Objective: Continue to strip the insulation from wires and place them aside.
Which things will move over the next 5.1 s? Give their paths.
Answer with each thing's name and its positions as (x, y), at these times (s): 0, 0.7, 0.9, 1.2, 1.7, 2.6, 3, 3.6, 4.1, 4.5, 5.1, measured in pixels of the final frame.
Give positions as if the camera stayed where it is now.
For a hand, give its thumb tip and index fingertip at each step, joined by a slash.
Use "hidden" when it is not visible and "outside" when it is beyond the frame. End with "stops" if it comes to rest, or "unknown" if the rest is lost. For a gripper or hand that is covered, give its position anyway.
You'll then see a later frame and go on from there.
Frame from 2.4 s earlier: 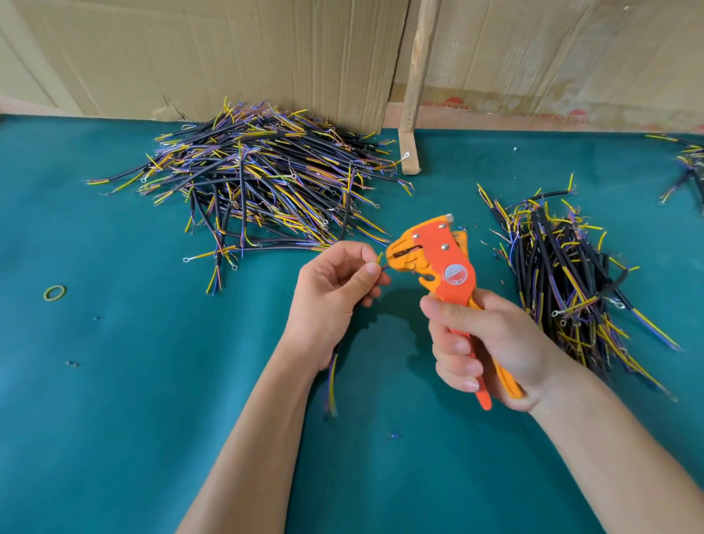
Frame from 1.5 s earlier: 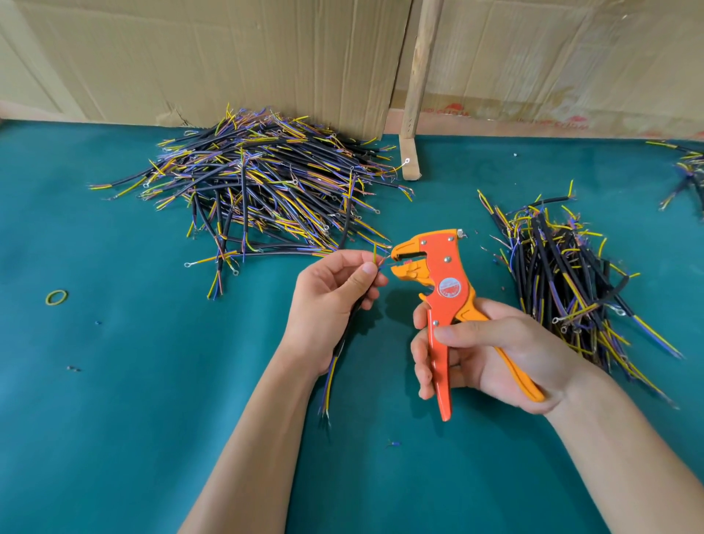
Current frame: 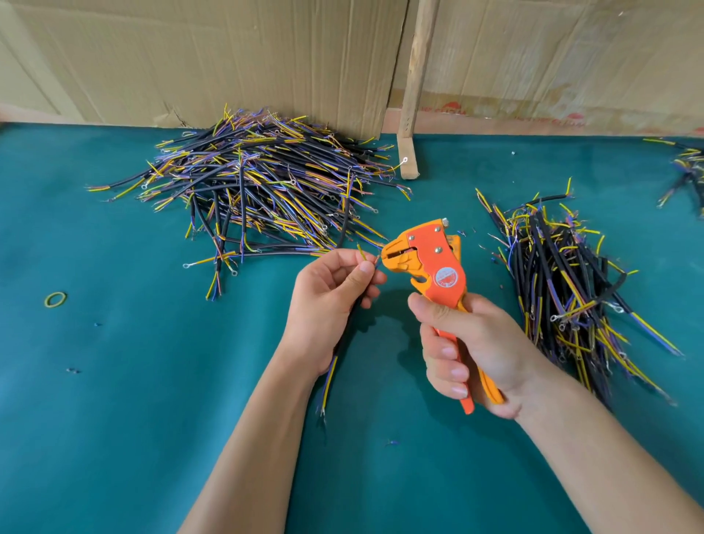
orange wire stripper: (444, 283) (440, 292) (437, 294) (442, 282) (480, 261) (473, 265) (442, 290) (425, 293) (438, 288) (444, 284) (430, 293)
black cable with yellow and purple leads: (344, 333) (349, 336) (353, 337) (353, 337) (351, 343) (355, 344) (344, 326) (346, 329) (357, 330) (359, 329) (350, 332)
left hand: (369, 264)/(373, 268) (371, 263)/(375, 267) (372, 264)/(376, 268) (371, 266)/(377, 267) (385, 276)/(385, 272) (390, 277)/(389, 273) (368, 267)/(356, 260) (374, 271)/(360, 260) (381, 273)/(368, 265) (386, 275)/(375, 266) (379, 272)/(371, 263)
right hand: (406, 301)/(444, 329) (414, 341)/(412, 329) (403, 331)/(414, 335) (402, 299)/(444, 333) (443, 291)/(428, 275) (436, 296)/(420, 278) (425, 331)/(401, 322) (388, 334)/(384, 321) (393, 326)/(404, 322) (395, 323)/(426, 323) (401, 359)/(391, 319)

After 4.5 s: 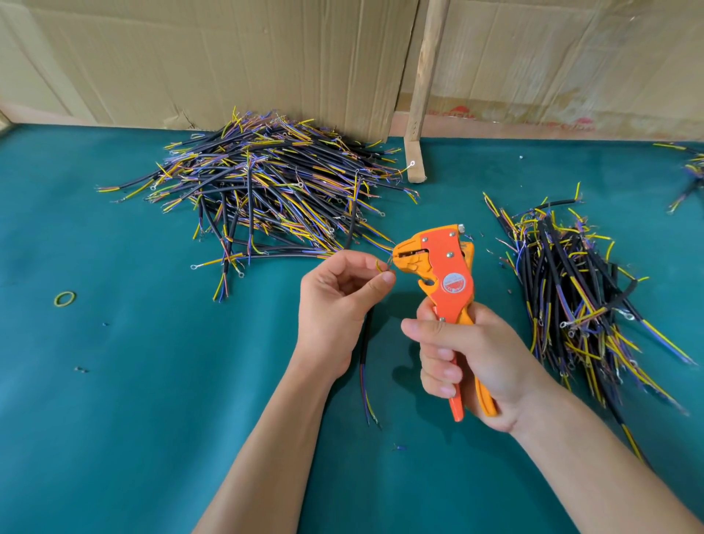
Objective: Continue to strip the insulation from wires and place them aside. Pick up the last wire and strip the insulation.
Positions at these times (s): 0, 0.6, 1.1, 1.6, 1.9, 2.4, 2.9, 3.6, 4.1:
orange wire stripper: (452, 290) (438, 298) (440, 297) (450, 291) (455, 287) (438, 298) (440, 298) (489, 274) (485, 287)
black cable with yellow and purple leads: (365, 334) (356, 336) (358, 337) (362, 338) (360, 337) (358, 338) (358, 339) (366, 341) (599, 237)
left hand: (393, 279)/(383, 270) (386, 276)/(378, 267) (387, 278)/(377, 269) (392, 280)/(385, 271) (392, 276)/(381, 269) (389, 279)/(385, 271) (392, 279)/(385, 271) (393, 278)/(383, 272) (612, 148)/(590, 144)
right hand: (402, 328)/(434, 329) (409, 364)/(398, 323) (401, 343)/(405, 328) (398, 326)/(435, 336) (412, 335)/(417, 317) (406, 361)/(399, 324) (400, 353)/(407, 335) (440, 315)/(439, 293) (439, 311)/(430, 305)

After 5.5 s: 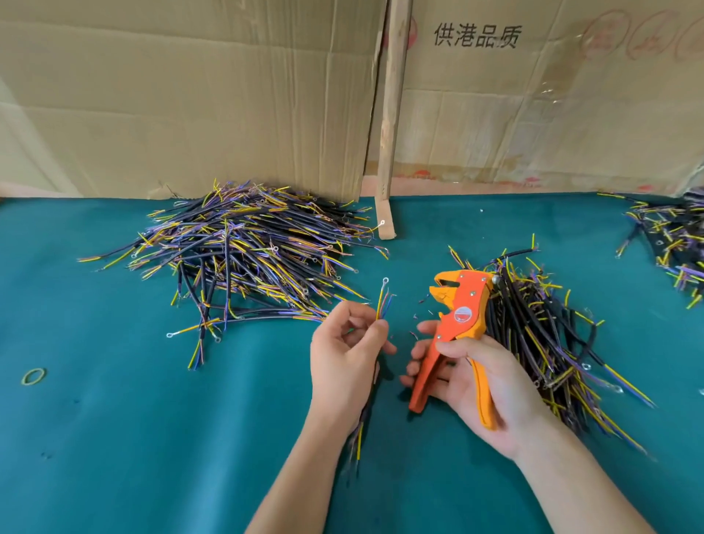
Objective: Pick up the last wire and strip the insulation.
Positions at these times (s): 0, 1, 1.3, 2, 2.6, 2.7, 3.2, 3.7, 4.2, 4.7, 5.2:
orange wire stripper: (462, 320) (439, 338) (473, 322) (473, 315) (467, 321) (462, 321) (470, 318) (471, 318) (453, 326) (445, 335) (426, 346)
black cable with yellow and purple leads: (373, 380) (344, 330) (375, 346) (365, 341) (374, 345) (374, 344) (376, 346) (379, 349) (365, 346) (350, 367) (351, 372)
left hand: (377, 325)/(375, 330) (322, 302)/(298, 310) (409, 339)/(424, 334) (388, 326)/(387, 326) (396, 338)/(395, 333) (389, 342)/(395, 332) (383, 345)/(395, 330) (385, 345)/(405, 319) (375, 335)/(389, 326) (360, 326)/(369, 315) (361, 325)/(370, 318)
right hand: (434, 350)/(411, 328) (436, 385)/(385, 367) (475, 352)/(410, 342) (461, 343)/(410, 314) (454, 348)/(402, 317) (452, 348)/(401, 320) (449, 347)/(410, 316) (451, 344)/(417, 322) (431, 356)/(404, 333) (420, 370)/(394, 353) (404, 362)/(382, 370)

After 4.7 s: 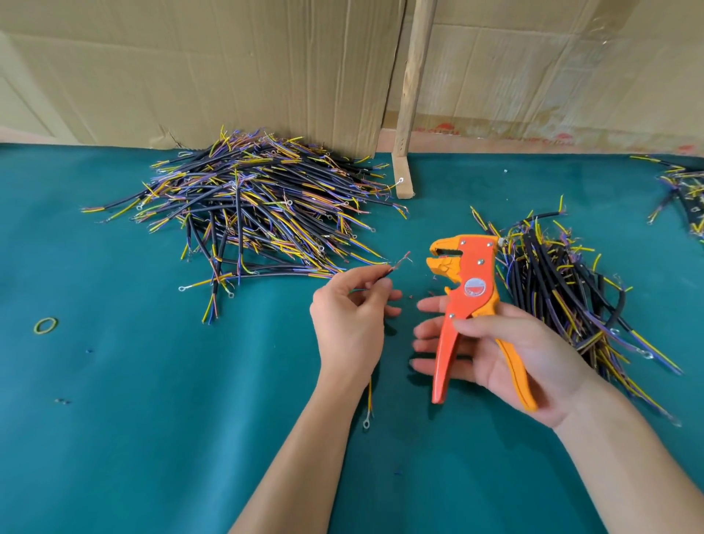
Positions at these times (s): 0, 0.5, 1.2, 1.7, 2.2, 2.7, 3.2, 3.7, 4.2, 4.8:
orange wire stripper: (473, 293) (454, 304) (456, 307) (466, 300) (476, 285) (444, 306) (448, 305) (449, 305) (467, 296) (517, 273)
black cable with yellow and purple leads: (368, 325) (369, 329) (368, 332) (373, 331) (371, 331) (368, 333) (369, 333) (370, 333) (375, 332) (384, 336)
left hand: (379, 284)/(390, 273) (381, 283)/(391, 275) (383, 285)/(397, 275) (389, 286)/(402, 278) (380, 281)/(390, 274) (381, 281)/(392, 274) (384, 285)/(395, 275) (384, 286)/(396, 276) (393, 288)/(394, 273) (416, 304)/(417, 290)
right hand: (447, 329)/(417, 311) (431, 319)/(403, 328) (424, 318)/(421, 334) (426, 309)/(449, 334) (462, 326)/(433, 295) (418, 347)/(408, 319) (418, 343)/(410, 325) (417, 343)/(417, 335) (417, 334)/(441, 326) (476, 307)/(460, 276)

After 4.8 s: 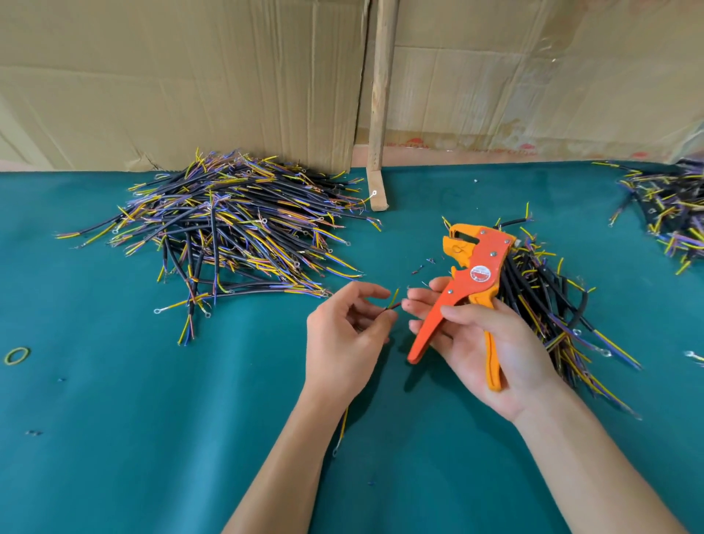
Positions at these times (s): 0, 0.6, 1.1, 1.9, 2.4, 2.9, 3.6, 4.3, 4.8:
orange wire stripper: (479, 280) (454, 299) (502, 283) (494, 282) (473, 276) (496, 267) (464, 281) (454, 286) (446, 290)
black cable with yellow and purple leads: (359, 347) (487, 247) hidden hidden hidden hidden hidden hidden hidden
black cable with yellow and purple leads: hidden hidden hidden (378, 197) (377, 240) (373, 237) (349, 305) (369, 311) (344, 314)
left hand: (389, 314)/(388, 300) (507, 183)/(491, 197) (279, 212)/(290, 203) (375, 128)/(372, 127) (359, 173)/(352, 169) (335, 189)/(325, 183) (300, 317)/(275, 301) (385, 315)/(394, 303) (377, 303)/(366, 308)
right hand: (441, 315)/(428, 285) (414, 326)/(407, 311) (462, 292)/(460, 280) (455, 295)/(450, 282) (474, 307)/(414, 291) (499, 291)/(431, 267) (437, 311)/(406, 290) (428, 316)/(406, 295) (420, 319)/(400, 299)

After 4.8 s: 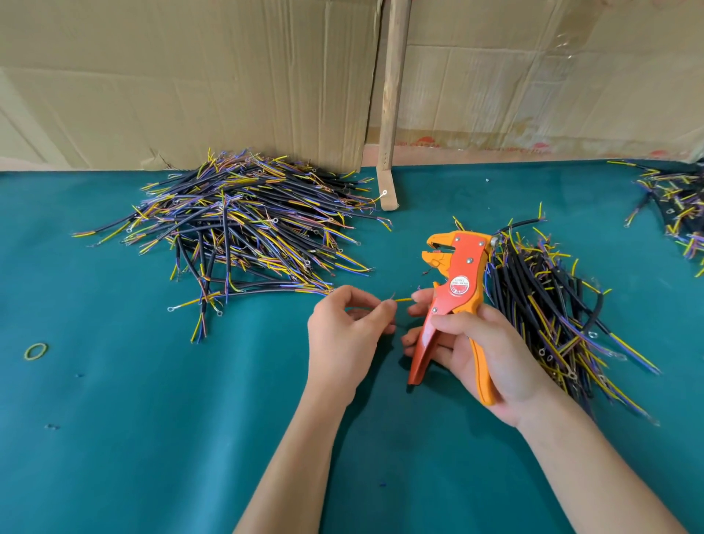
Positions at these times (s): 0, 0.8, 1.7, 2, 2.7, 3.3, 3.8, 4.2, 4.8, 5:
orange wire stripper: (458, 292) (465, 257) (462, 251) (450, 264) (441, 271) (449, 268) (461, 261) (451, 263) stops
black cable with yellow and purple leads: (354, 315) (376, 297) (378, 271) (366, 259) (373, 259) stops
left hand: (388, 304)/(376, 309) (403, 269)/(413, 270) (387, 257)/(395, 251) (372, 251)/(385, 236) (381, 255)/(394, 239) (385, 256)/(398, 242) (391, 253)/(402, 243) (389, 244)/(398, 242) (384, 245)/(400, 243) (384, 247)/(399, 247)
right hand: (431, 321)/(411, 301) (436, 284)/(422, 270) (438, 269)/(417, 254) (424, 283)/(403, 269) (413, 299)/(394, 283) (413, 286)/(415, 290) (422, 280)/(421, 276) (422, 289)/(403, 279) (421, 297)/(404, 283) (416, 292)/(418, 289)

